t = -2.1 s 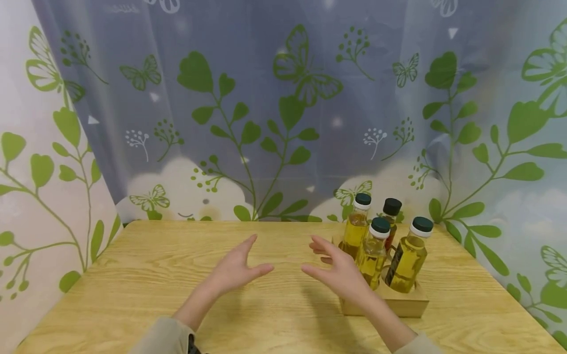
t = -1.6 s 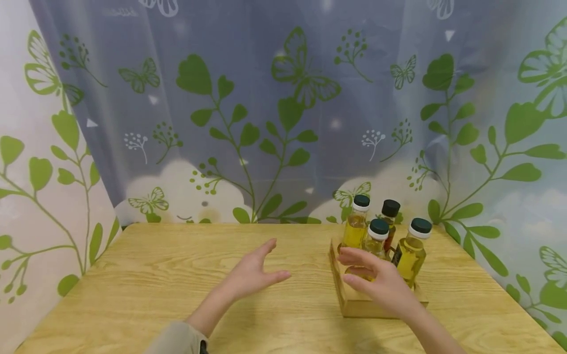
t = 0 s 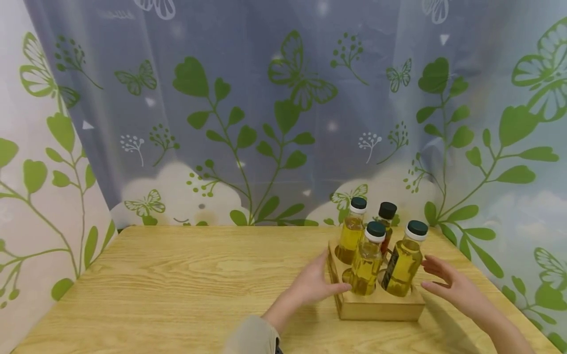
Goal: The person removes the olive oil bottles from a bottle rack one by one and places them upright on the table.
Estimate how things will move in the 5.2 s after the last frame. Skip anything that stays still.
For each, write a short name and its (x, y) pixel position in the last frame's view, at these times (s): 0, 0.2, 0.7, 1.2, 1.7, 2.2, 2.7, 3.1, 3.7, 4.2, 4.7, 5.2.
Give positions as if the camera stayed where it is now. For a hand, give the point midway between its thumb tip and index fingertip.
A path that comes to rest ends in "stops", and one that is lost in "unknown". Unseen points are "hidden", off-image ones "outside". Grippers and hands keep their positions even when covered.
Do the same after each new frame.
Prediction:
wooden four-hole bottle rack: (376, 291) (376, 291) (376, 292) (375, 291) (369, 292) (356, 292) (342, 293) (328, 295) (308, 298) (295, 301) (284, 305) (285, 305)
dark olive oil bottle with red label: (383, 232) (383, 232) (383, 232) (382, 232) (377, 233) (365, 236) (352, 237) (338, 238) (319, 240) (306, 243) (296, 245) (296, 245)
yellow olive oil bottle with green cap: (404, 260) (404, 260) (404, 260) (404, 259) (399, 260) (385, 261) (370, 263) (356, 265) (336, 268) (321, 271) (311, 275) (310, 274)
yellow olive oil bottle with green cap: (351, 232) (351, 232) (351, 232) (351, 232) (346, 233) (334, 233) (321, 233) (307, 234) (287, 235) (273, 235) (264, 234) (264, 234)
yellow olive oil bottle with green cap: (368, 260) (368, 260) (368, 260) (367, 259) (361, 260) (348, 261) (332, 263) (317, 264) (294, 268) (278, 272) (266, 275) (266, 275)
left hand: (336, 260) (340, 264) (345, 272) (344, 274) (339, 275) (326, 276) (311, 278) (298, 279) (279, 282) (265, 285) (255, 287) (254, 289)
right hand: (416, 262) (408, 266) (399, 276) (396, 279) (391, 280) (380, 280) (368, 282) (357, 284) (339, 286) (326, 289) (317, 292) (319, 291)

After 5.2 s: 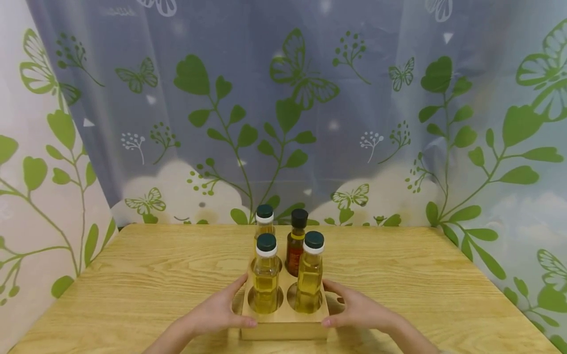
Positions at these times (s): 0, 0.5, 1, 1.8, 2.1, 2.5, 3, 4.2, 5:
dark olive oil bottle with red label: (297, 245) (297, 245) (297, 245) (297, 245) (297, 244) (296, 244) (305, 234) (357, 234) (382, 246)
right hand: (319, 290) (329, 261) (319, 239) (302, 236) (299, 236) (298, 237) (307, 225) (355, 223) (378, 235)

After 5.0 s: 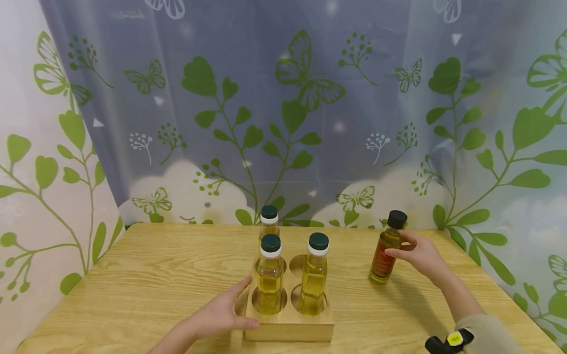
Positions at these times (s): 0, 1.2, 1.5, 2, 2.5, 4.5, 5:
yellow olive oil bottle with green cap: (315, 275) (315, 275) (315, 275) (315, 275) (315, 275) (330, 260) (355, 258)
right hand: (384, 237) (398, 242) (399, 243) (363, 249) (335, 254) (331, 249) (355, 245)

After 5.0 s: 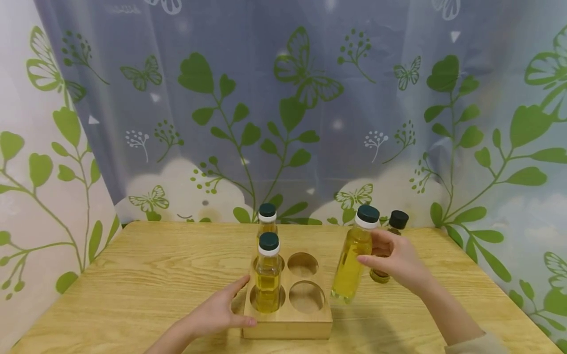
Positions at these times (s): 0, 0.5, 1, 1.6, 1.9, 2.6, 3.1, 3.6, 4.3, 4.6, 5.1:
yellow olive oil bottle with green cap: (353, 256) (380, 264) (400, 272) (410, 275) stops
right hand: (353, 243) (379, 248) (398, 257) (410, 260) (413, 259) (413, 256) (429, 262) (416, 262) (348, 237) (326, 226) (301, 223)

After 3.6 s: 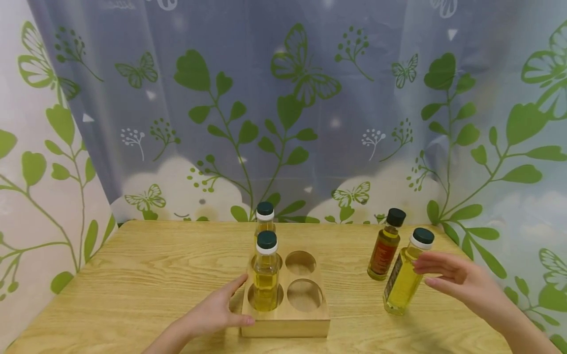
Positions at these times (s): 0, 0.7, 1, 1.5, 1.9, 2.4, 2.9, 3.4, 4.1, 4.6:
yellow olive oil bottle with green cap: (264, 230) (264, 230) (264, 230) (264, 230) (264, 230) (264, 230) (264, 230) (278, 223) (316, 213) (338, 216)
right hand: (413, 260) (346, 235) (324, 224) (299, 222) (281, 225) (271, 231) (270, 231) (281, 218) (319, 201) (338, 203)

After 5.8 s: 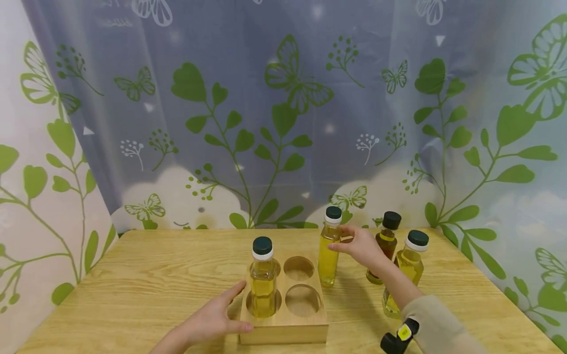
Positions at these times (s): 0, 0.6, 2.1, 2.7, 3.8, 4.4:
yellow olive oil bottle with green cap: (263, 278) (263, 278) (263, 278) (263, 278) (263, 278) (272, 268)
right hand: (331, 233) (333, 236) (293, 251) (271, 263) (264, 269) (273, 254)

